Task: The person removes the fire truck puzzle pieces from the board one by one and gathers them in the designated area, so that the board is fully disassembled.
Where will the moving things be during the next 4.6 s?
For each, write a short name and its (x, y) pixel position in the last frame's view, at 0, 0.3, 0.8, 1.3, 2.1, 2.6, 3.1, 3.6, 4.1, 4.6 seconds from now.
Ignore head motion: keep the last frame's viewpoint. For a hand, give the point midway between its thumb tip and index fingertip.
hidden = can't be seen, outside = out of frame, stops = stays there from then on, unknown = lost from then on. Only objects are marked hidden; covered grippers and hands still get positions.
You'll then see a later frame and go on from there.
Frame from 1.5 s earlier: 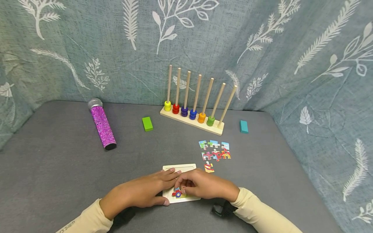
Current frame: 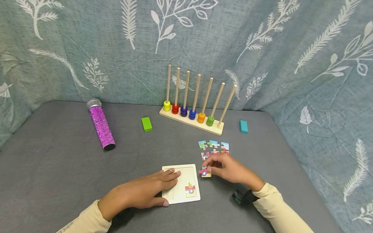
jigsaw piece with wheel and blue window: (206, 172) (212, 166) (219, 166) (220, 166) (219, 167) hidden hidden hidden (221, 166) (221, 166)
right hand: (197, 168) (204, 162) (210, 160) (210, 161) (210, 161) (200, 168) (191, 175) (187, 178) (185, 180) (185, 180)

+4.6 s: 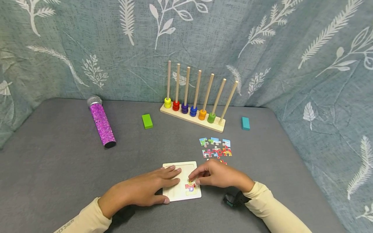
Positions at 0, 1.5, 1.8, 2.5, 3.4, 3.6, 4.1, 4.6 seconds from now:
corner jigsaw piece with wheel and yellow tab: (191, 188) (192, 189) (192, 189) (207, 179) (230, 161) stops
right hand: (185, 178) (184, 185) (183, 183) (197, 170) (219, 155) (222, 155) stops

